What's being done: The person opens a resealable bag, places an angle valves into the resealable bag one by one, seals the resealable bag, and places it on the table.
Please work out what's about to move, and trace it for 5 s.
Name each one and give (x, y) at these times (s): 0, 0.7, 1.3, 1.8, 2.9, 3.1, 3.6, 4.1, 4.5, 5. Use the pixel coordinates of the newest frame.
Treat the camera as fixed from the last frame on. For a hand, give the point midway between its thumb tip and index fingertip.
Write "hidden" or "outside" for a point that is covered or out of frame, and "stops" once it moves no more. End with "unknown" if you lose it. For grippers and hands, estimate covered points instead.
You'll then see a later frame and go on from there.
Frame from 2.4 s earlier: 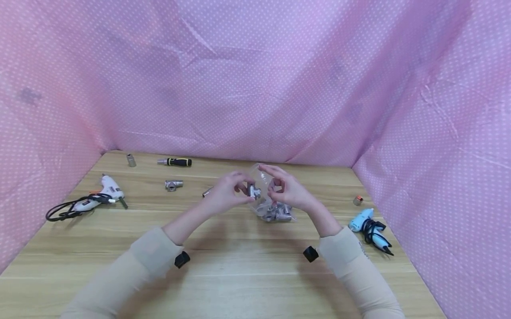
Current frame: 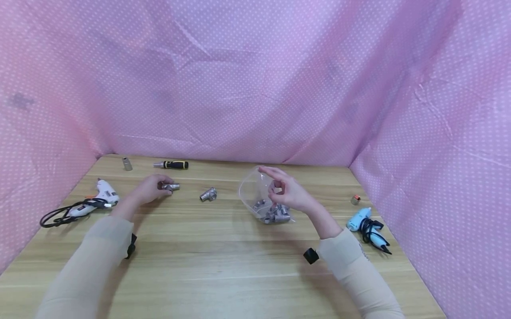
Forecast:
silver metal angle valve: (171, 187) (176, 184) (182, 180) (201, 177) (256, 206) hidden hidden hidden hidden hidden
left hand: (168, 188) (174, 185) (180, 180) (197, 177) (249, 193) (245, 191) (224, 181) (207, 182) (204, 190) (204, 195)

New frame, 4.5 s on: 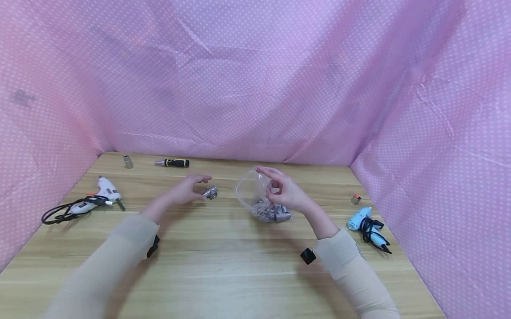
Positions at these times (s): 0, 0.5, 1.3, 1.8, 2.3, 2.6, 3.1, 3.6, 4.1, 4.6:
silver metal angle valve: (210, 193) (209, 194) (209, 192) (211, 187) (229, 183) (243, 188) hidden hidden hidden hidden
left hand: (205, 188) (205, 193) (205, 193) (208, 190) (228, 187) (243, 191) (237, 185) (244, 173) (242, 173) (241, 168)
right hand: (260, 183) (259, 183) (261, 183) (260, 183) (259, 183) (258, 183) (257, 184) (256, 184) (261, 184) (254, 217)

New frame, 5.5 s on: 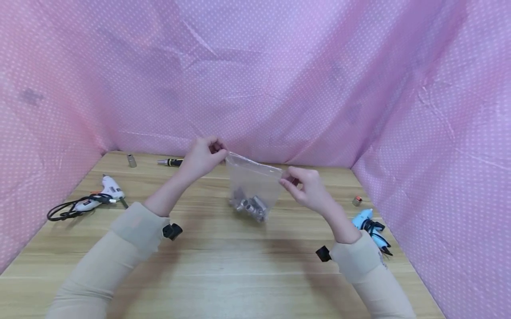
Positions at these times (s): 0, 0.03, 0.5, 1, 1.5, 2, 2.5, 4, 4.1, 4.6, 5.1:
clear resealable plastic bag: (252, 187) (251, 188) (251, 196) (256, 196) (258, 200) (257, 200) (257, 201) (258, 205) (258, 205) (256, 203) (252, 201)
left hand: (223, 152) (222, 151) (221, 158) (224, 167) (232, 167) (232, 168) (233, 169) (235, 174) (234, 174) (228, 172) (219, 169)
right hand: (279, 184) (280, 182) (282, 169) (289, 166) (244, 162) (238, 168) (237, 169) (245, 177) (247, 177) (261, 177) (274, 174)

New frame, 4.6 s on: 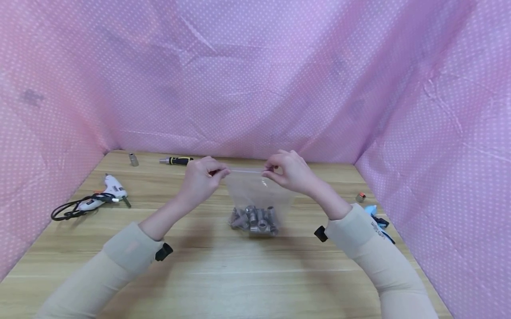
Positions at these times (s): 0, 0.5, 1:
left hand: (228, 171) (218, 168) (213, 169)
right hand: (261, 175) (275, 173) (281, 172)

